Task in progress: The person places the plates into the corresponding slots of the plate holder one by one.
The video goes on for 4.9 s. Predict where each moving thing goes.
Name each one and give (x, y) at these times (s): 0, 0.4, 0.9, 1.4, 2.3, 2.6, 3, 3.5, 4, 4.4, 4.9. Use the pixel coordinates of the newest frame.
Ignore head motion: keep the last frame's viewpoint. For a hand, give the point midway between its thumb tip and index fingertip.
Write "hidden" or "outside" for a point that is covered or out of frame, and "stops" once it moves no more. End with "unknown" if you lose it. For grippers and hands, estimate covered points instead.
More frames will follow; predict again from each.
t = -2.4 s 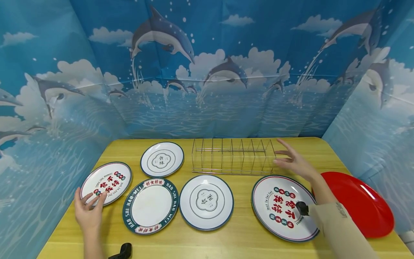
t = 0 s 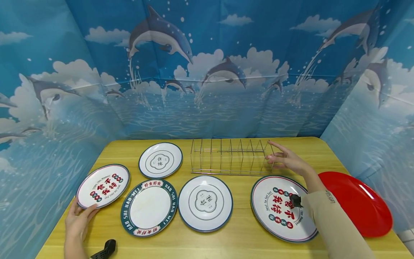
small white plate with red characters: (103, 186) (105, 186) (106, 183) (106, 172) (148, 147) (170, 144) (197, 141) (225, 140) (244, 140) (254, 141) (256, 145)
left hand: (94, 199) (94, 200) (92, 194) (93, 182) (135, 151) (158, 146) (187, 139) (218, 136) (243, 134) (262, 135) (269, 141)

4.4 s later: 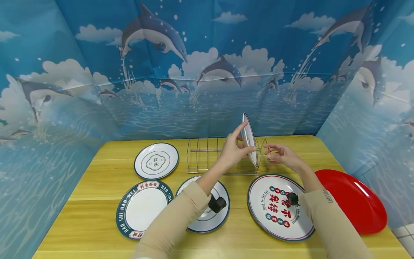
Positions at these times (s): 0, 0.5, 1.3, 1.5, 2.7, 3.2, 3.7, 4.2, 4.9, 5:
left hand: (258, 134) (265, 140) (265, 144) (265, 144) (183, 171) (148, 182) (121, 197) (125, 206) (132, 208) (132, 207)

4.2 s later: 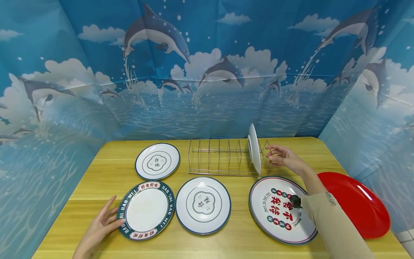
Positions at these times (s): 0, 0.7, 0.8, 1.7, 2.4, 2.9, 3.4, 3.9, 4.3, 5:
plate with wide teal lettered rim: (146, 210) (145, 210) (145, 210) (145, 207) (150, 180) (179, 162) (208, 151) (224, 143) (226, 138) (240, 142)
left hand: (126, 206) (133, 208) (133, 207) (126, 202) (134, 177) (166, 158) (198, 146) (219, 135) (223, 129) (243, 132)

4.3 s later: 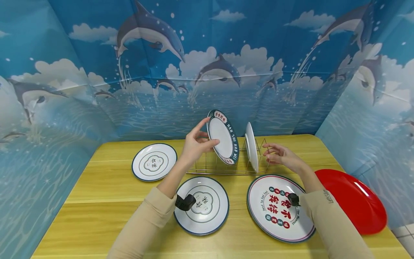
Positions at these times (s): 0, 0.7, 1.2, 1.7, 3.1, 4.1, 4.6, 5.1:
plate with wide teal lettered rim: (223, 137) (237, 141) (240, 146) stops
left hand: (220, 128) (240, 131) (251, 138) (252, 141) (207, 143) (142, 166) (145, 172) (148, 169)

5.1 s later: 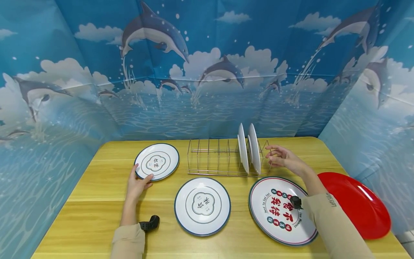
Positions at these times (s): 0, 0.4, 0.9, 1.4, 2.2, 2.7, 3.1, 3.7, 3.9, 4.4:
white blue-rimmed plate with flower outline: (157, 162) (156, 162) (157, 162) (157, 161) (153, 153) (159, 140) (178, 135) (210, 136) (216, 139) (227, 142)
left hand: (150, 169) (150, 171) (149, 171) (150, 169) (146, 155) (151, 143) (170, 137) (205, 136) (214, 137) (229, 138)

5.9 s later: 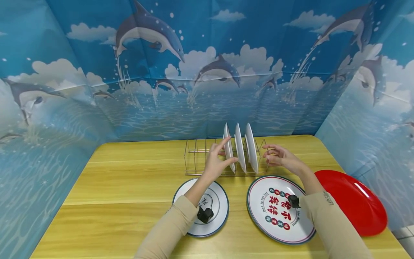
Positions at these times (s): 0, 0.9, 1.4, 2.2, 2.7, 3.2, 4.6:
left hand: (241, 147) (217, 159) (196, 174) (180, 195) (184, 203) (187, 204) (183, 198)

